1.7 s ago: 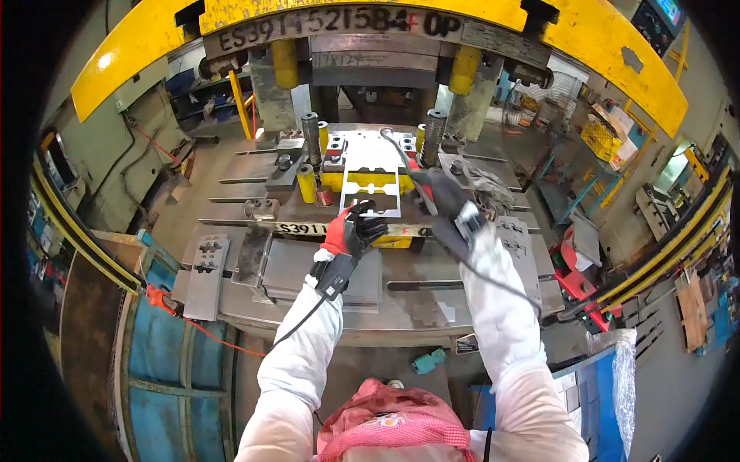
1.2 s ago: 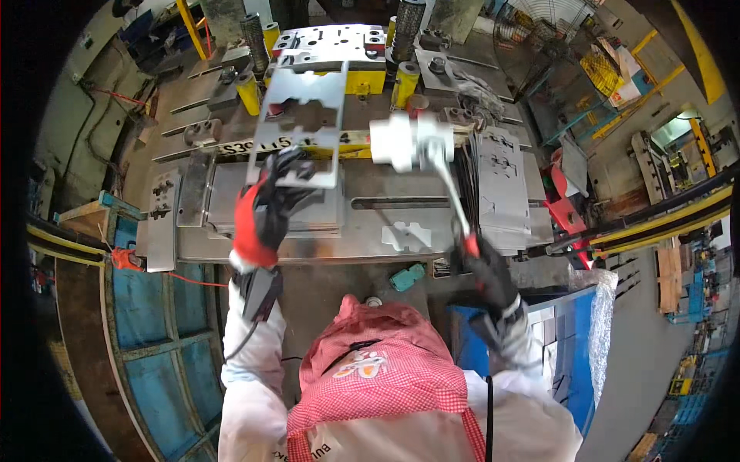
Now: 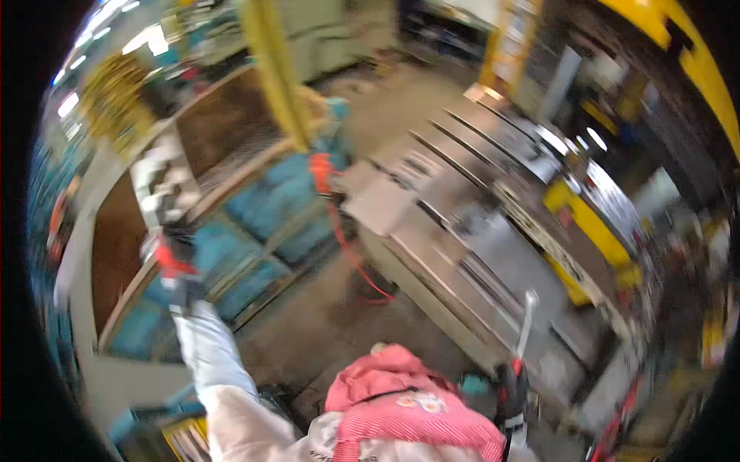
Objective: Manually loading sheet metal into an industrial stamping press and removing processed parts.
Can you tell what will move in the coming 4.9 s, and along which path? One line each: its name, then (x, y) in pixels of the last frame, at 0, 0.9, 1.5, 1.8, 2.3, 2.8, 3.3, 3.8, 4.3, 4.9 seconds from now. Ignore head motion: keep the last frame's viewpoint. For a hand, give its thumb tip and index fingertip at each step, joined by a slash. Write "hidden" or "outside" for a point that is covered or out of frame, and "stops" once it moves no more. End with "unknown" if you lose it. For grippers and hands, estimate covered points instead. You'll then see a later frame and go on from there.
red-handled metal pickup tool: (521, 344) (542, 353) (578, 390) (568, 409) (608, 326) (614, 287) (617, 289) (576, 375) (542, 408) (533, 424)
rectangular metal sheet: (515, 271) (527, 289) (529, 302) (586, 247) (587, 237) (599, 240) stops
left hand: (170, 215)/(178, 207) (481, 327)/(489, 331) (513, 336)/(518, 322) (583, 250)/(587, 247) (585, 230)/(584, 235) (582, 226)/(590, 228) (591, 264)/(593, 283) (593, 264)/(598, 275) stops
right hand: (509, 371)/(510, 364) (530, 388)/(537, 370) (559, 424)/(548, 410) (550, 438)/(540, 427) (583, 358)/(594, 336) (596, 317)/(599, 301) (600, 323)/(601, 307) (551, 406)/(553, 391) (520, 430)/(515, 419) (508, 442)/(509, 430)

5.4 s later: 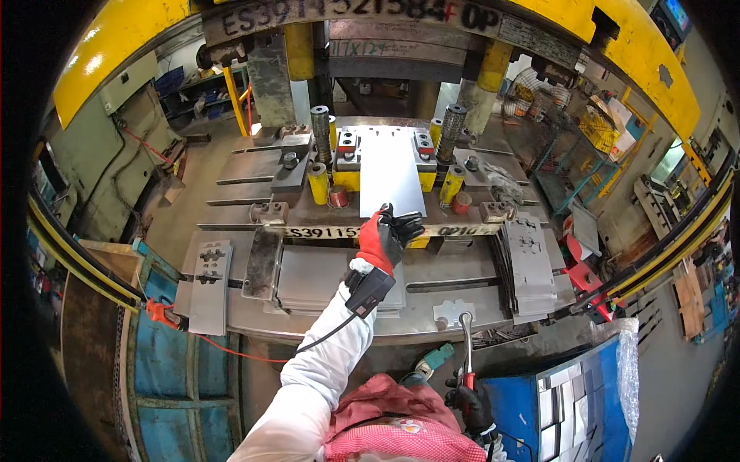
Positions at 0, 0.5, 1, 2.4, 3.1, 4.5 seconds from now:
red-handled metal pickup tool: (468, 358) (471, 356) (473, 352) (422, 155) (478, 343) (477, 350)
rectangular metal sheet: (390, 176) (392, 176) (391, 176) (388, 176) (387, 182) (388, 155)
stamped metal part: hidden hidden hidden (387, 124) (452, 312) (453, 311)
left hand: (384, 205)/(399, 206) (383, 205)/(400, 207) (382, 205)/(395, 206) (384, 207)/(400, 212) (376, 213)/(390, 214) (377, 180)/(389, 176)
right hand: (464, 386)/(457, 381) (466, 386)/(460, 375) (468, 382)/(463, 372) (435, 176)/(429, 171) (481, 370)/(479, 367) (471, 378)/(471, 372)

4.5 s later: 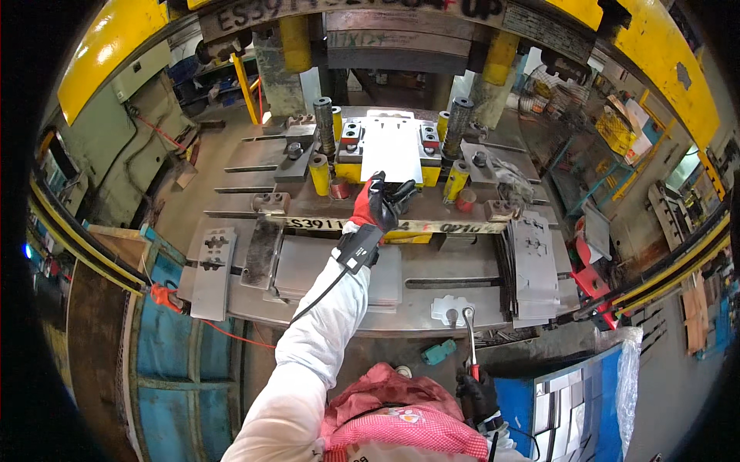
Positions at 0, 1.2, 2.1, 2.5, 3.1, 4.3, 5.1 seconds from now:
red-handled metal pickup tool: (473, 351) (458, 360) (469, 360) (466, 360) (458, 355) (485, 337) (491, 330)
rectangular metal sheet: (391, 148) (390, 149) (390, 149) (390, 149) (390, 149) (390, 149) (367, 153)
left hand: (379, 173)/(391, 170) (284, 338)/(268, 317) (291, 334)/(279, 310) (290, 333)/(279, 312) (290, 333)/(277, 310) (325, 272)/(319, 252) (352, 190)/(347, 182)
right hand: (465, 379)/(466, 373) (452, 387)/(452, 380) (459, 389)/(460, 378) (457, 388)/(459, 378) (452, 383)/(451, 375) (490, 363)/(487, 361) (490, 360)/(489, 355)

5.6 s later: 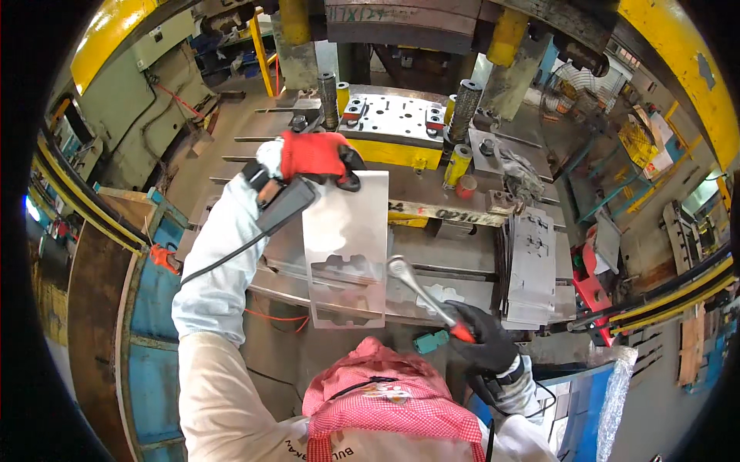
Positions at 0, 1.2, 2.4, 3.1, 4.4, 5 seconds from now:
red-handled metal pickup tool: (437, 308) (444, 164) (438, 163) (443, 197) stops
rectangular metal sheet: (347, 248) (399, 146) (388, 146) stops
left hand: (343, 181)/(353, 166) (291, 247)/(286, 226) (375, 180)/(399, 184) (375, 180)/(398, 183) (268, 299)/(254, 280) (265, 298)/(255, 280)
right hand: (454, 340)/(455, 303) (457, 189)/(452, 182) (452, 177)/(443, 189) (456, 222)/(449, 233) (457, 218)/(450, 224) (456, 218)/(449, 227)

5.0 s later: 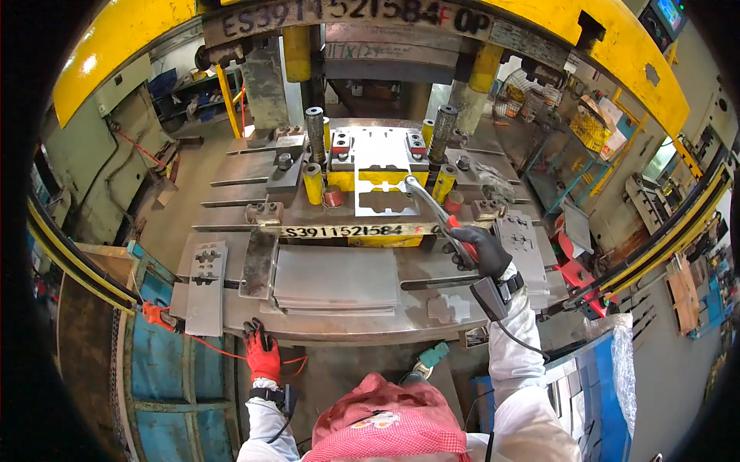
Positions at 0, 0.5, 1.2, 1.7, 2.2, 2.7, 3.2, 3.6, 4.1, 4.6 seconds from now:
left hand: (272, 342)/(258, 326) (289, 347)/(272, 337) (366, 206)/(391, 211) (341, 263)/(355, 254) (281, 327)/(280, 311) (297, 320)/(294, 302) (272, 343)/(252, 327) (277, 342)/(260, 327) (276, 339)/(259, 324) (332, 311)/(325, 298)

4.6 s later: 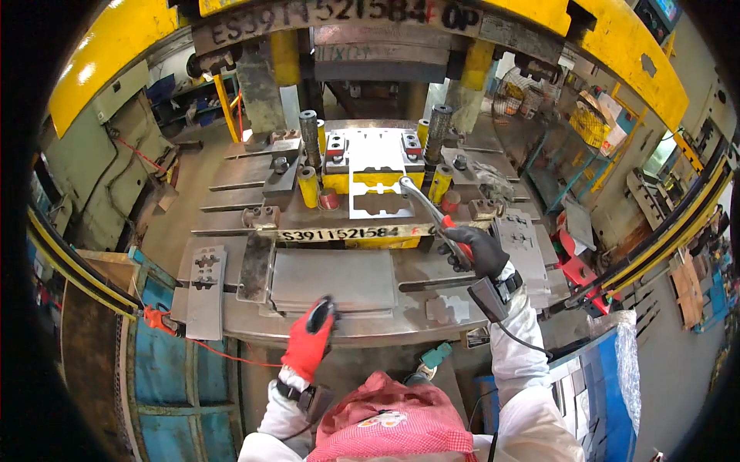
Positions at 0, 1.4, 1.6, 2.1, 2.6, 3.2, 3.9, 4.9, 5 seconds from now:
left hand: (329, 314)/(323, 301) (354, 213)/(373, 208) (354, 212)/(372, 208) (353, 211)/(371, 207) (294, 284)/(299, 269) (273, 355)/(257, 339) (255, 327)/(250, 331) (269, 331)/(249, 324) (271, 340)/(250, 324)

